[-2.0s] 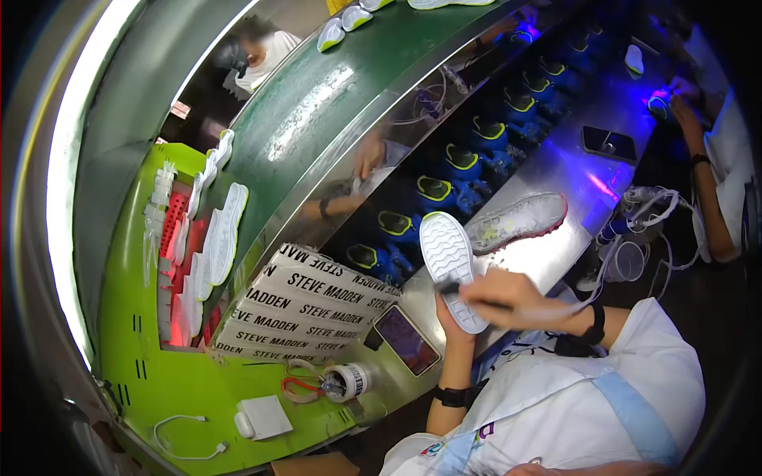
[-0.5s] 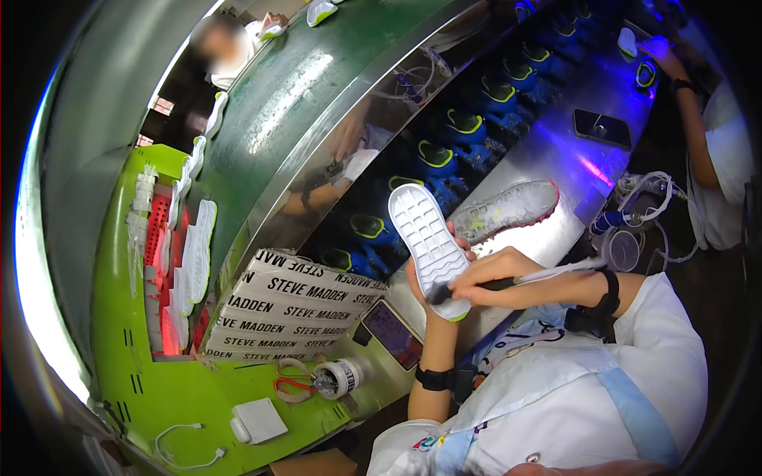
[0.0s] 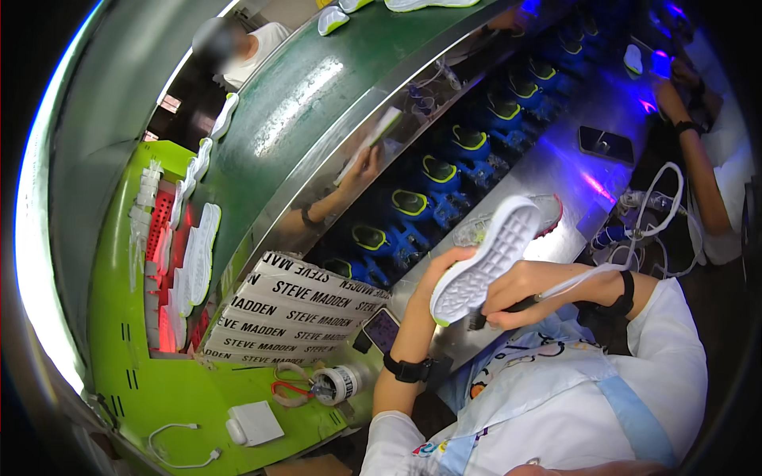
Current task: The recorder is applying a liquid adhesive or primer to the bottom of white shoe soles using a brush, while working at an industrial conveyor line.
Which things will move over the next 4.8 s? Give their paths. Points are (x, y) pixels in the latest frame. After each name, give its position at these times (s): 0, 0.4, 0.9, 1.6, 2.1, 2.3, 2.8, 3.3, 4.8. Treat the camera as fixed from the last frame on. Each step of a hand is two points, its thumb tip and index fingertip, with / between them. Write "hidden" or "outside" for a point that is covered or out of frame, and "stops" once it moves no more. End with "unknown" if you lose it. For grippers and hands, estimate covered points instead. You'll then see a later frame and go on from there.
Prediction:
black glue brush with tube: (506, 309) (524, 280) (560, 210) (562, 194) (548, 242) (499, 259) (482, 323) (505, 300) (525, 214)
white shoe sole with green tip: (485, 261) (475, 270) (200, 218) stops
white shoe sole with green tip: (429, 4) (429, 4) (429, 4) (442, 3) (404, 224) (467, 269) (436, 256) (463, 295) (492, 206)
left hand: (467, 247)/(490, 250) (477, 251)/(488, 259) (319, 136)/(342, 122) outside/(396, 12) (365, 248)/(402, 230) (437, 282)/(465, 265) (416, 276)/(442, 252) (487, 264)/(499, 272) (413, 246)/(406, 242)
right hand: (499, 320)/(495, 319) (528, 288)/(522, 288) (567, 204)/(555, 210) (565, 205)/(560, 189) (540, 253)/(532, 237) (489, 272)/(480, 257) (486, 327)/(471, 321) (510, 317)/(497, 316) (521, 216)/(511, 201)

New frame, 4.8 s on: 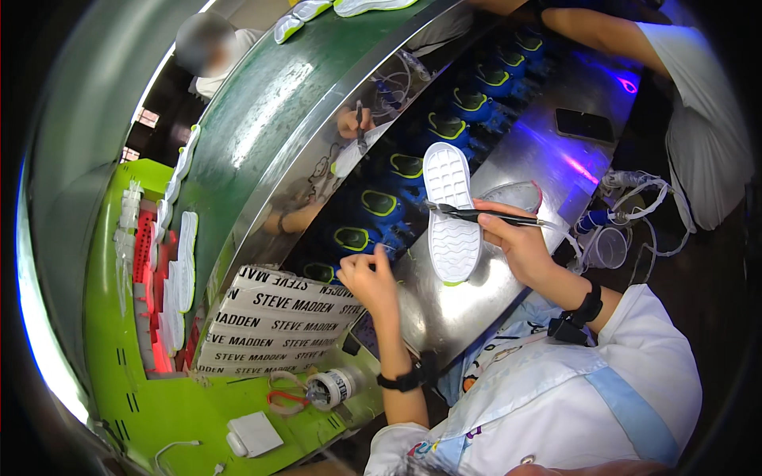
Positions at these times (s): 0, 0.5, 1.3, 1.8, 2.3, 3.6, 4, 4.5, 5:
black glue brush with tube: (488, 217) (460, 246) (476, 295) (508, 295) (529, 247) (453, 310) (453, 322) (475, 305) (469, 215)
white shoe sole with green tip: (451, 214) (425, 260) (412, 251) (466, 271) (275, 264) (188, 259) stops
white shoe sole with green tip: (375, 5) (375, 5) (375, 5) (375, 5) (375, 5) (428, 275) (399, 267) (438, 302) (438, 238)
left hand: (384, 255)/(377, 252) (407, 254)/(422, 221) (395, 242)/(423, 212) (472, 240)/(490, 247) (316, 230)/(347, 197) (409, 290)/(429, 270) (379, 280)/(404, 255) (463, 268)/(474, 275) (399, 276)/(401, 269)
right hand: (484, 219)/(474, 205) (453, 257)/(444, 239) (468, 306)/(460, 310) (497, 311)/(493, 310) (535, 251)/(517, 263) (452, 308)/(442, 299) (459, 325)/(442, 325) (482, 316)/(467, 320) (466, 224)/(454, 213)

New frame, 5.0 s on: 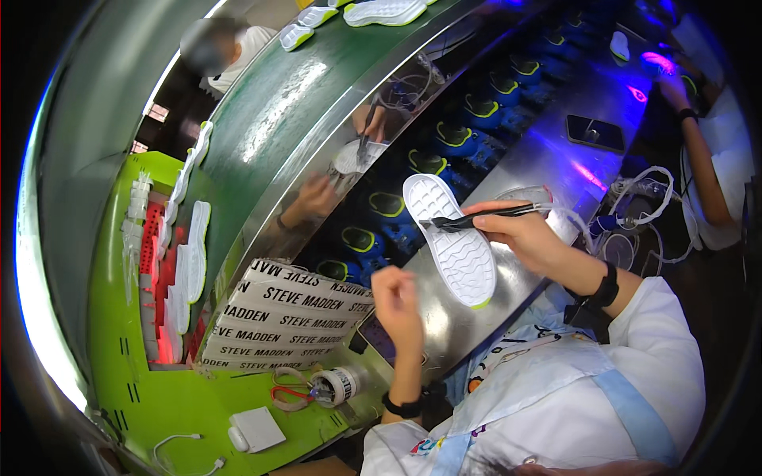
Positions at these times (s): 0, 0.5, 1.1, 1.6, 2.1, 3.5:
black glue brush with tube: (482, 217) (486, 223) (498, 210) (475, 248) (477, 300) (530, 214)
white shoe sole with green tip: (450, 239) (455, 216) (470, 224) (444, 255) (425, 255) (466, 266)
left hand: (409, 276)/(411, 269) (493, 263)/(495, 243) (399, 249)/(393, 246) (428, 258)/(446, 229) (406, 273)/(427, 231) (453, 252)/(479, 249)
right hand: (479, 227)/(467, 214) (476, 230)/(469, 214) (491, 213)/(482, 201) (471, 252)/(463, 234) (461, 317)/(449, 311) (528, 232)/(523, 235)

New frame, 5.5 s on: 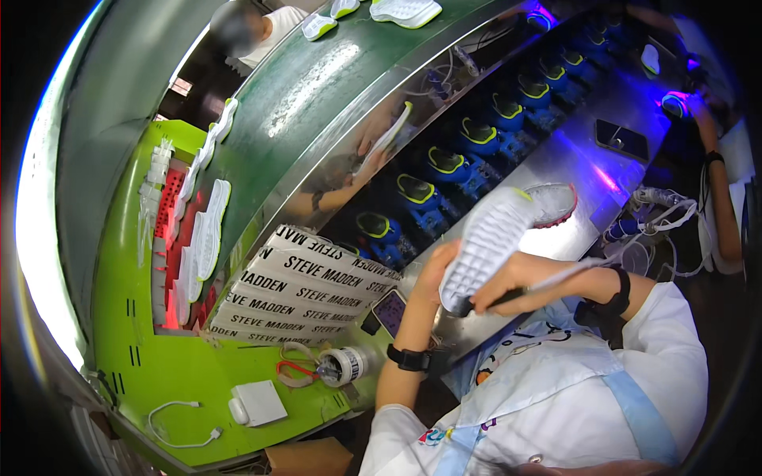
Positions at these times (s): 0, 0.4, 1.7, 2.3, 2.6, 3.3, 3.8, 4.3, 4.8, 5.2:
black glue brush with tube: (495, 299) (525, 241) (524, 274) (567, 195) (561, 198) (495, 260) (483, 312) (536, 271) (496, 258) (524, 269)
white shoe sole with green tip: (486, 248) (480, 256) (500, 246) (232, 205) (202, 232) stops
white shoe sole with green tip: (405, 11) (405, 11) (405, 11) (405, 11) (378, 23) (469, 266) (434, 247) (481, 276) (455, 244) (463, 235)
left hand: (457, 245)/(481, 243) (447, 250)/(478, 240) (494, 236)/(509, 243) (297, 206)/(326, 178) (360, 18)/(346, 41) (439, 278)/(466, 261) (412, 257)/(449, 238) (473, 245)/(496, 253) (436, 251)/(462, 221) (438, 237)/(474, 212)
right hand: (501, 309)/(486, 309) (523, 271)/(508, 263) (522, 294)/(521, 298) (574, 198)/(569, 194) (566, 208)/(560, 190) (489, 282)/(481, 272) (484, 313)/(470, 309) (535, 283)/(520, 277) (490, 287)/(484, 280) (501, 291)/(500, 303)

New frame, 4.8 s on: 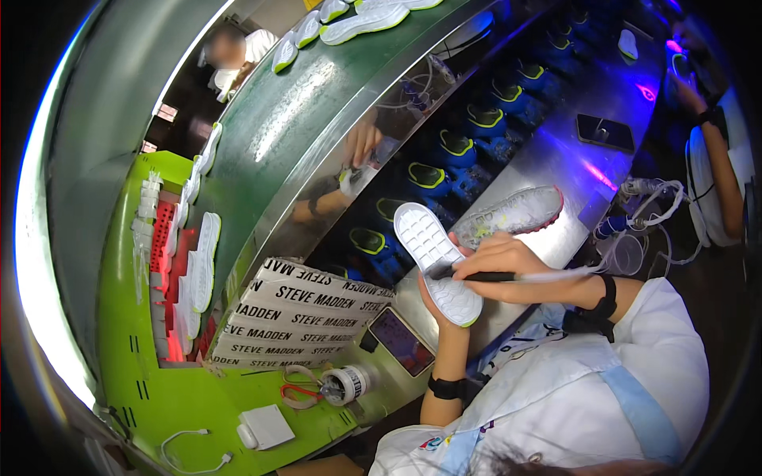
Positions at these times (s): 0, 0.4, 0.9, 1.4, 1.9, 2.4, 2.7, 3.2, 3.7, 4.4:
black glue brush with tube: (476, 275) (505, 283) (511, 287) (543, 219) (573, 210) (503, 258) (465, 295) (467, 325) (492, 265) (477, 298)
white shoe sole with green tip: (436, 263) (442, 254) (490, 259) (218, 246) (201, 273) stops
white shoe sole with green tip: (363, 24) (363, 24) (363, 24) (363, 24) (335, 42) (420, 258) (450, 276) (437, 274) (447, 280) (423, 260)
left hand: (419, 271)/(443, 238) (419, 257)/(454, 229) (484, 247)/(499, 251) (291, 220)/(306, 195) (332, 73)/(322, 56) (436, 285)/(419, 263) (426, 291)/(448, 272) (412, 273)/(442, 262) (430, 258)/(472, 251) (406, 268)/(437, 235)
right hand: (473, 304)/(466, 297) (484, 307)/(485, 318) (517, 302)/(511, 304) (562, 202)/(542, 224) (564, 222)/(560, 204) (491, 283)/(481, 270) (464, 303)/(459, 294) (470, 333)/(452, 332) (492, 283)/(477, 272) (464, 312)/(463, 319)

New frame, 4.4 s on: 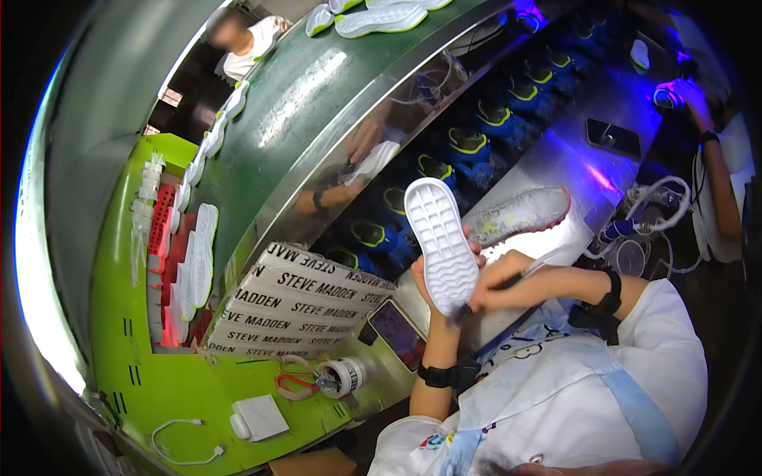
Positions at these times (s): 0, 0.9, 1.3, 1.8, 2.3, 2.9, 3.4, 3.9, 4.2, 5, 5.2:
black glue brush with tube: (494, 289) (535, 270) (538, 212) (580, 211) (468, 289) (494, 307) (478, 307) (505, 279) (495, 300) (547, 208) (559, 206)
white shoe sole with green tip: (443, 246) (420, 237) (204, 248) stops
white shoe sole with green tip: (381, 20) (381, 20) (342, 37) (384, 165) (446, 266) (468, 289) (442, 265) (443, 248) (482, 245) (222, 221) (222, 221)
left hand: (420, 256)/(453, 223) (401, 234)/(440, 211) (330, 35)/(325, 60) (371, 185)/(377, 152) (424, 283)/(445, 263) (476, 263)/(490, 266) (427, 274)/(450, 241) (419, 252)/(453, 228) (460, 239)/(493, 235) (357, 104)/(382, 103) (373, 28)/(355, 44)
right hand: (481, 303)/(478, 311) (539, 270)/(532, 277) (539, 219)/(533, 207) (570, 220)/(562, 203) (472, 290)/(464, 277) (500, 313)/(487, 316) (469, 311)/(462, 302) (483, 301)/(482, 313) (492, 315)/(490, 314) (547, 217)/(542, 203) (563, 221)/(564, 199)

